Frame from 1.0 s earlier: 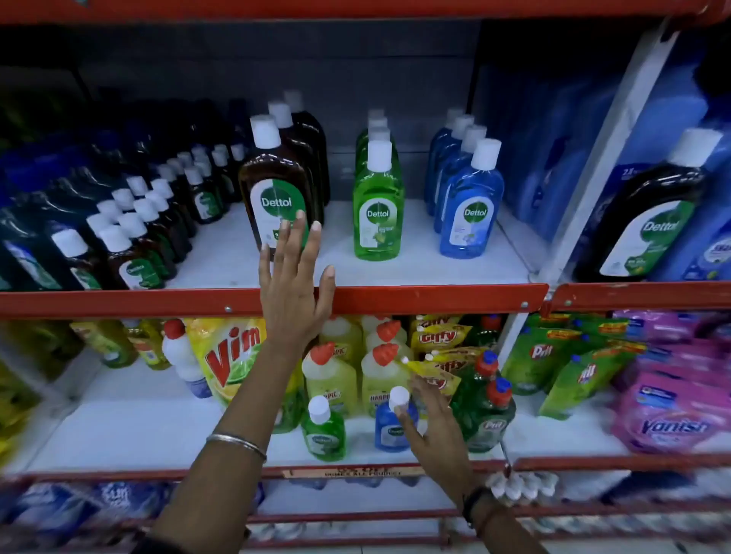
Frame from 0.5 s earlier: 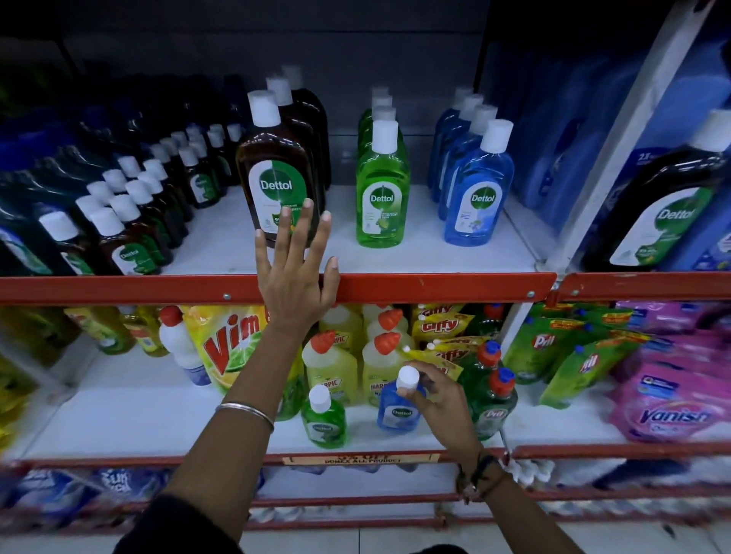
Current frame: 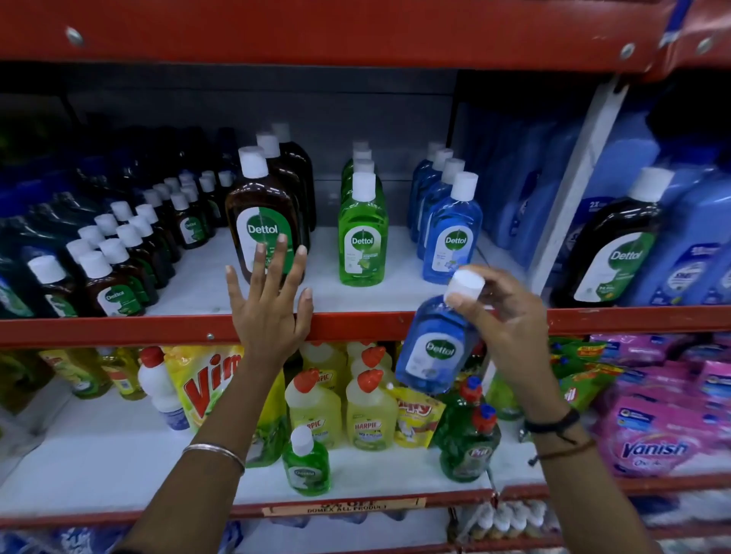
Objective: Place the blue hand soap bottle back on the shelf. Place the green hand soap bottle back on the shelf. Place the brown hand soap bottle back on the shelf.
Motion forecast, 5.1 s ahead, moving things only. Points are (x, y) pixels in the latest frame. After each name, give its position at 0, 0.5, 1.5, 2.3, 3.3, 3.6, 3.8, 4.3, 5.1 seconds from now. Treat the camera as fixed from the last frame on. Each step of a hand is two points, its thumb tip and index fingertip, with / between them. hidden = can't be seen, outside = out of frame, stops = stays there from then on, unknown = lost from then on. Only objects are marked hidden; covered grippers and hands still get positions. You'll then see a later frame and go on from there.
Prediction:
blue Dettol bottle: (440, 338) (467, 253) (462, 259) stops
green Dettol bottle: (306, 463) (306, 463) (306, 463) (334, 418) (365, 260) stops
large brown Dettol bottle: (613, 249) (613, 249) (613, 249) (613, 249) (613, 249) (613, 249) (613, 249) (614, 249) (461, 240)
left hand: (304, 282)/(296, 241) (304, 283)/(295, 243) (295, 291)/(289, 252) (295, 291)/(289, 253) (293, 291)/(286, 252) (293, 292)/(285, 253) (293, 291)/(284, 252) (289, 291)/(279, 255) (218, 285)/(201, 244)
right hand: (452, 297)/(459, 272) (476, 201)/(486, 185) (361, 386)/(364, 363) (329, 388)/(335, 362) (359, 217)/(369, 197) (456, 224)/(470, 201) (589, 239)/(614, 224) (569, 251)/(658, 239) (394, 256)/(521, 213)

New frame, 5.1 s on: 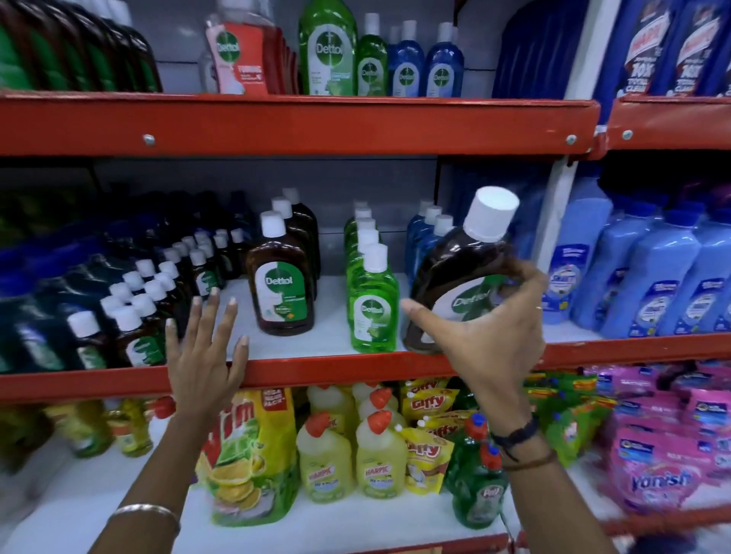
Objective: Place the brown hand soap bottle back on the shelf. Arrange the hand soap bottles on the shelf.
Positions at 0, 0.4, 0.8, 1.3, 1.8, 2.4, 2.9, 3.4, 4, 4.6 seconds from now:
large brown Dettol bottle: (460, 286) (289, 285) (271, 294) (266, 297) (268, 298) stops
left hand: (239, 333)/(225, 295) (233, 334)/(216, 295) (232, 334)/(214, 294) (219, 309)/(216, 281) (207, 304)/(228, 277) (326, 293)/(343, 272) (336, 292)/(352, 272) (421, 295)/(440, 279) (444, 289)/(452, 269) (457, 292)/(452, 273)
right hand: (406, 300)/(506, 262) (241, 296)/(333, 265) (228, 302)/(311, 282) (316, 294)/(315, 286) (330, 298)/(305, 295) (410, 312)/(412, 291) (428, 297)/(391, 286) (505, 314)/(498, 290) (524, 290)/(475, 281) (551, 288)/(483, 278)

